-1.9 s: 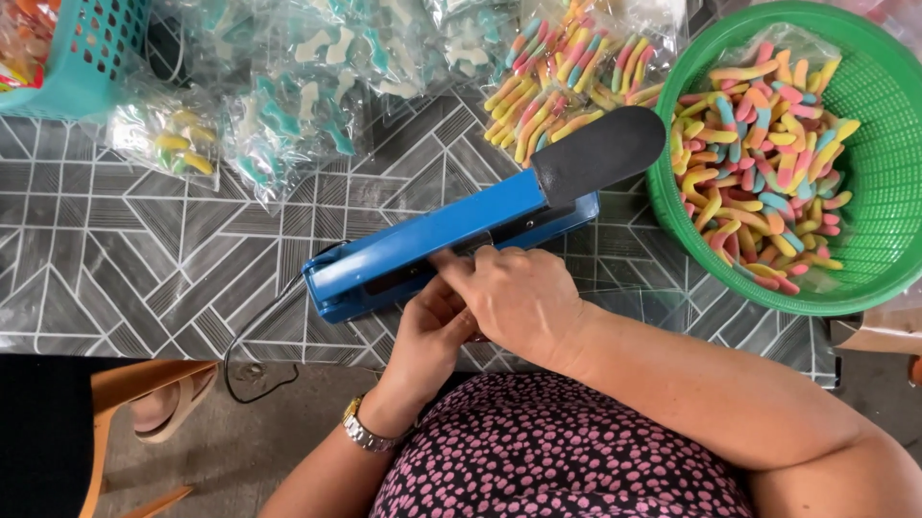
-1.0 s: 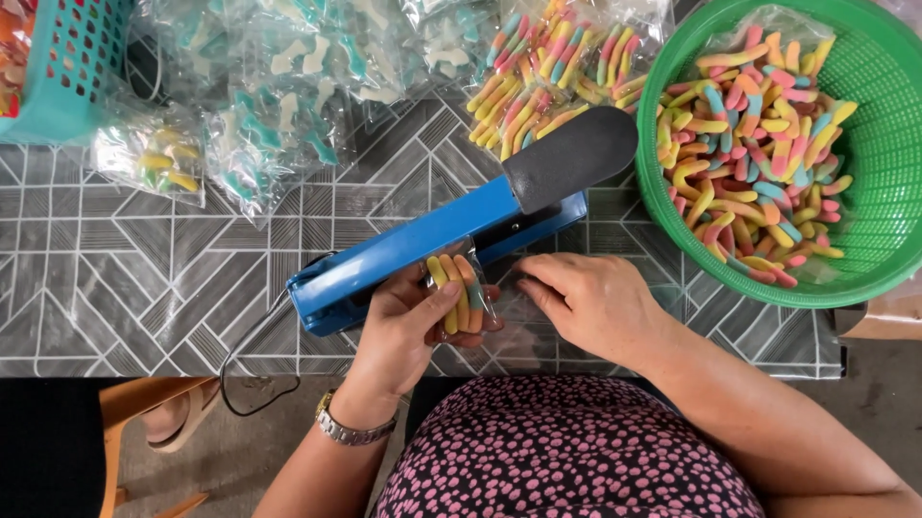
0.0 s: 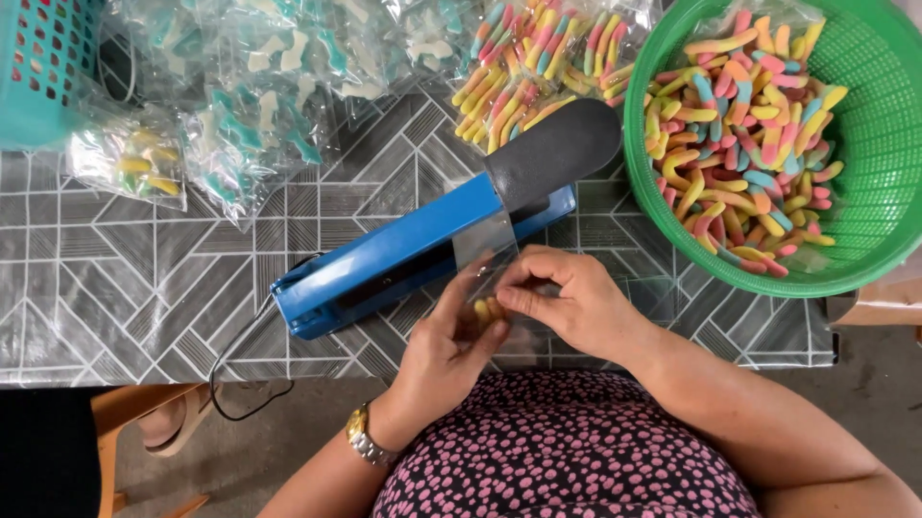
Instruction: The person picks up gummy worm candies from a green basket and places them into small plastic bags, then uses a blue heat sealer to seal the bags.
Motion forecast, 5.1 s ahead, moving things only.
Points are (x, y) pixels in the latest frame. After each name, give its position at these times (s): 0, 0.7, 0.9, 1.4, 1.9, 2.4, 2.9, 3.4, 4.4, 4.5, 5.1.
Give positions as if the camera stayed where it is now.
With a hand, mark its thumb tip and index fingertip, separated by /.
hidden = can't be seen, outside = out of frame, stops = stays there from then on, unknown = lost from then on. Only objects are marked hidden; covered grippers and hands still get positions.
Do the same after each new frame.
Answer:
small clear plastic bag with gummy worms: (486, 281) (566, 314) (559, 308) (560, 301) (556, 306) (565, 297) (573, 296) (581, 298) (573, 295) stops
bunch of pink, blue and yellow gummy worms: hidden hidden hidden hidden (709, 148) (719, 144) (741, 152) (652, 218) (645, 240) stops
left hand: (507, 324)/(485, 255) (575, 272)/(577, 264) (557, 264)/(559, 257) (561, 261)/(556, 262) (553, 257)/(544, 251) (561, 249)/(560, 245) (579, 247)/(578, 255) (588, 262)/(597, 234) (579, 256)/(589, 229) stops
right hand: (496, 296)/(492, 297) (578, 273)/(581, 266) (631, 217)/(631, 211) (679, 139)/(666, 120) (711, 153)/(731, 136) (743, 146)/(740, 130) (770, 149)/(763, 135) (685, 197)/(661, 179) (676, 247)/(664, 224) (677, 248)/(664, 228) (680, 254)/(657, 235)

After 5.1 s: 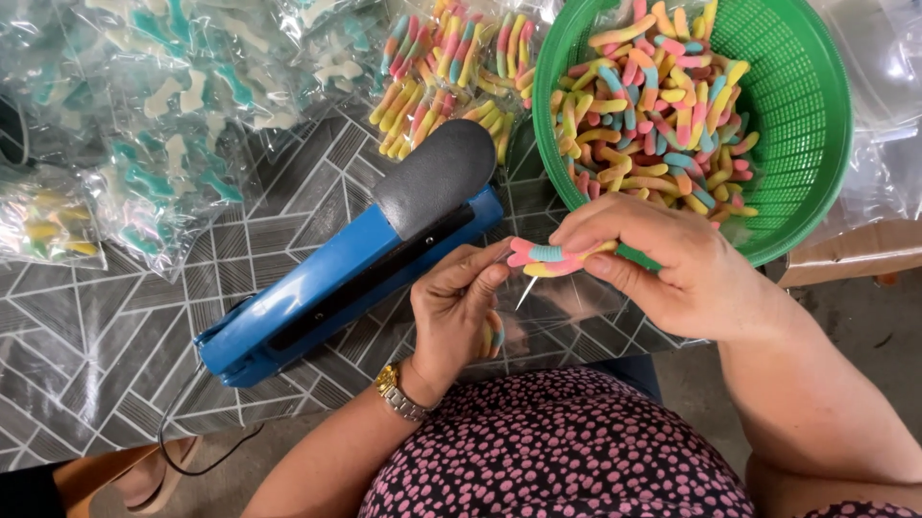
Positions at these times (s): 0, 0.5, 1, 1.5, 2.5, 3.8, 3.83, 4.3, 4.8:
small clear plastic bag with gummy worms: (503, 308) (504, 312) (500, 312) (500, 310) (499, 311) (515, 303) (514, 303) (520, 298) (513, 293)
bunch of pink, blue and yellow gummy worms: (553, 258) (551, 263) (540, 263) (527, 246) (513, 258) (520, 283) (520, 283) (523, 278) (515, 277)
left hand: (502, 272)/(509, 243) (506, 277)/(511, 247) (518, 286)/(516, 248) (519, 273)/(522, 249) (522, 269)/(508, 209) (534, 316)/(531, 262) (533, 318)/(530, 262) (537, 305)/(541, 271) (537, 296)/(538, 280)
right hand: (588, 261)/(564, 245) (593, 255)/(555, 259) (565, 256)/(537, 242) (542, 265)/(527, 219) (519, 280)/(498, 231) (539, 252)/(546, 265) (541, 246)/(548, 262) (522, 238)/(528, 255) (519, 257)/(513, 222)

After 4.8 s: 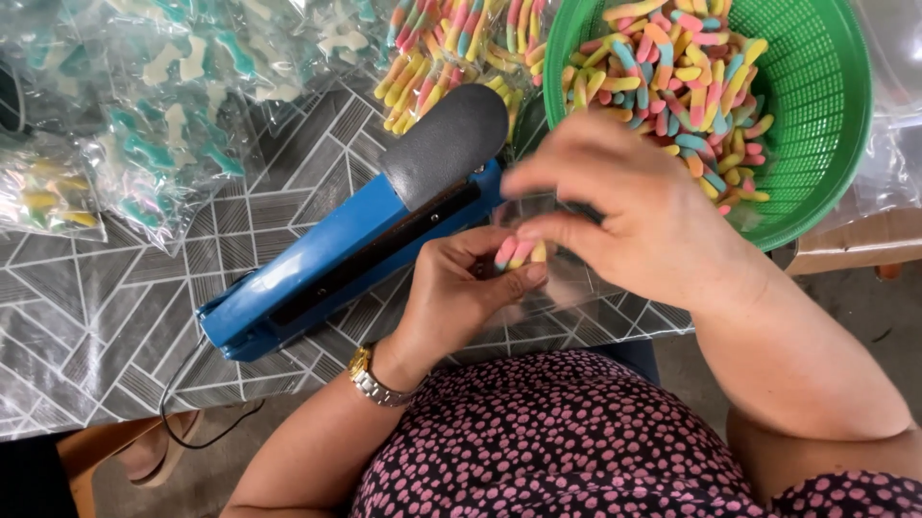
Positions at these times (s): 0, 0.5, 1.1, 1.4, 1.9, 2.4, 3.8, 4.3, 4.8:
blue heat sealer with black-handled lever: (354, 223) (354, 223) (354, 223) (354, 223) (354, 223) (354, 223) (365, 238) stops
small clear plastic bag with gummy worms: (517, 269) (497, 276) (427, 384) (418, 315) (404, 319) (397, 313) stops
bunch of pink, blue and yellow gummy worms: (520, 252) (497, 265) (427, 384) (407, 296) (395, 293) (383, 291) stops
left hand: (542, 272)/(543, 256) (518, 281)/(512, 264) (414, 394)/(427, 379) (361, 281)/(384, 284) (390, 283)/(399, 287) (395, 296)/(404, 300) (394, 303)/(406, 299) (407, 317)/(414, 299) (398, 312)/(415, 299)
right hand: (525, 231)/(520, 194) (513, 254)/(509, 248) (453, 363)/(462, 363) (396, 252)/(414, 239) (378, 331)/(351, 294) (383, 291)/(352, 222) (390, 138)/(404, 93) (391, 139)/(391, 116) (392, 137)/(393, 117)

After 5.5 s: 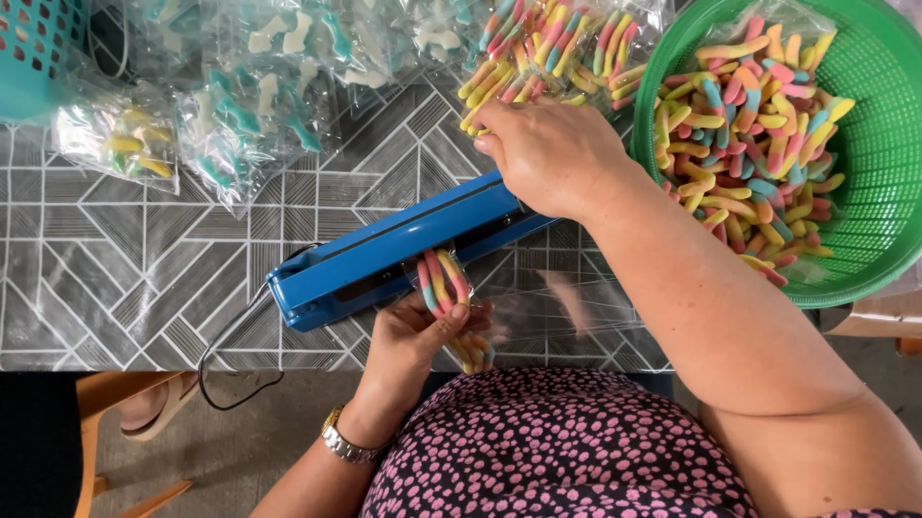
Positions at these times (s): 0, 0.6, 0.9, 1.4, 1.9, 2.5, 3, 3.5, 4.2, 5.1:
small clear plastic bag with gummy worms: (452, 302) (452, 302) (453, 303) (452, 302) (452, 298) (453, 300) (450, 303) (447, 289) (454, 301) (534, 300)
bunch of pink, blue and yellow gummy worms: (442, 281) (442, 281) (444, 281) (443, 279) (441, 274) (442, 274) (441, 277) (439, 259) (442, 278) (531, 303)
left hand: (465, 308)/(474, 300) (465, 309)/(474, 299) (476, 304)/(476, 305) (480, 299)/(477, 304) (472, 305)/(472, 299) (461, 307)/(471, 298) (473, 297)/(469, 305) (465, 303)/(460, 322) (469, 296)/(470, 304) (567, 341)/(557, 302)
right hand: (483, 140)/(481, 121) (483, 142)/(486, 129) (486, 141)/(490, 141) (489, 136)/(495, 143) (491, 125)/(498, 133) (552, 125)/(565, 108) (489, 268)/(445, 239) (430, 289)/(408, 266) (451, 228)/(481, 262) (591, 264)/(602, 228)

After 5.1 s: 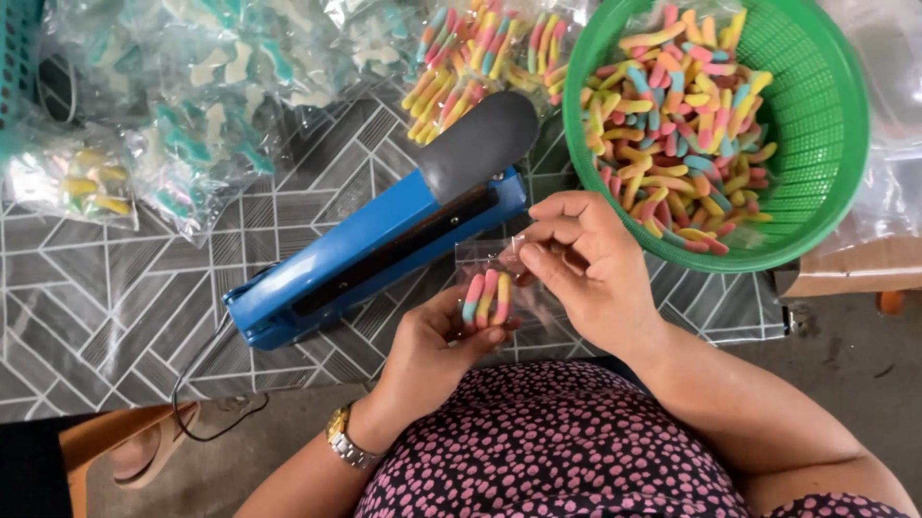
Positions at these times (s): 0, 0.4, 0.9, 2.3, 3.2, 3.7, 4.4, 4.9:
small clear plastic bag with gummy worms: (490, 295) (688, 256) hidden (450, 62) stops
bunch of pink, blue and yellow gummy worms: (487, 298) (773, 242) hidden (456, 42) stops
small empty clear plastic bag: hidden hidden (546, 292) (522, 289) (544, 301) (524, 306) (555, 294) (555, 285)
left hand: (521, 330)/(511, 294) (542, 358)/(536, 282) (521, 333)/(531, 312) (515, 334)/(575, 336) (495, 328)/(502, 334) (475, 341)/(473, 337) (543, 294)/(556, 289) (545, 306)/(548, 315)
right hand: (531, 253)/(538, 217) (740, 292)/(745, 217) unknown

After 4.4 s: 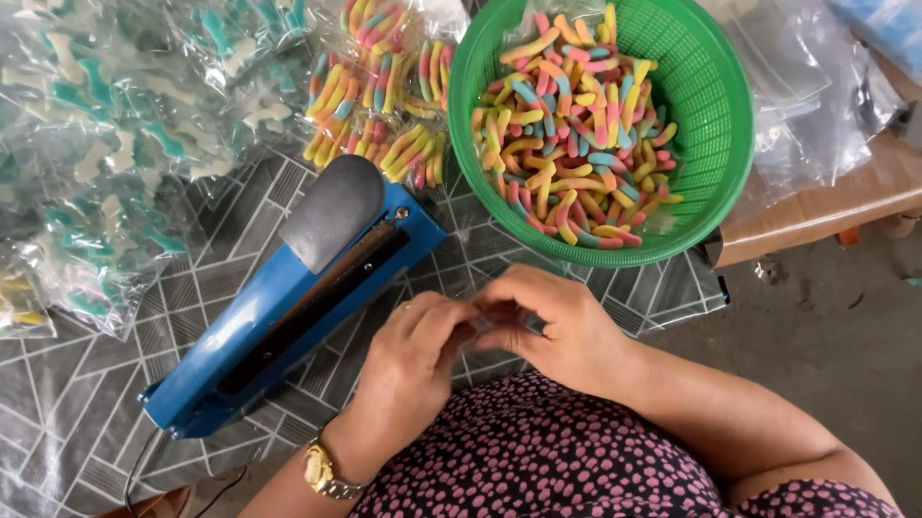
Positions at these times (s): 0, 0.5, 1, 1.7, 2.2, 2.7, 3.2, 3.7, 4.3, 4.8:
small empty clear plastic bag: (477, 322) (479, 311) (466, 322) (453, 324) (456, 317) (458, 310) (458, 315) (454, 315) (456, 311) (462, 321)
bunch of yellow and orange gummy worms: hidden hidden hidden (546, 145) (596, 158) (607, 157) (508, 262) (508, 268) (511, 271) (488, 291)
left hand: (464, 325)/(473, 318) (473, 333)/(477, 343) (441, 326)/(461, 324) (433, 325)/(447, 324) (442, 315)/(450, 316) (440, 309)/(456, 305) (440, 314)/(455, 307) (441, 306)/(454, 297) (442, 309)/(440, 291) (461, 326)/(469, 282)
right hand: (478, 340)/(482, 308) (483, 340)/(540, 336) (500, 160)/(496, 126) (561, 142)/(552, 132) (615, 167)/(609, 145) (632, 184)/(624, 143) (548, 270)/(522, 234) (548, 270)/(518, 244) (532, 260)/(513, 245) (512, 297)/(488, 270)

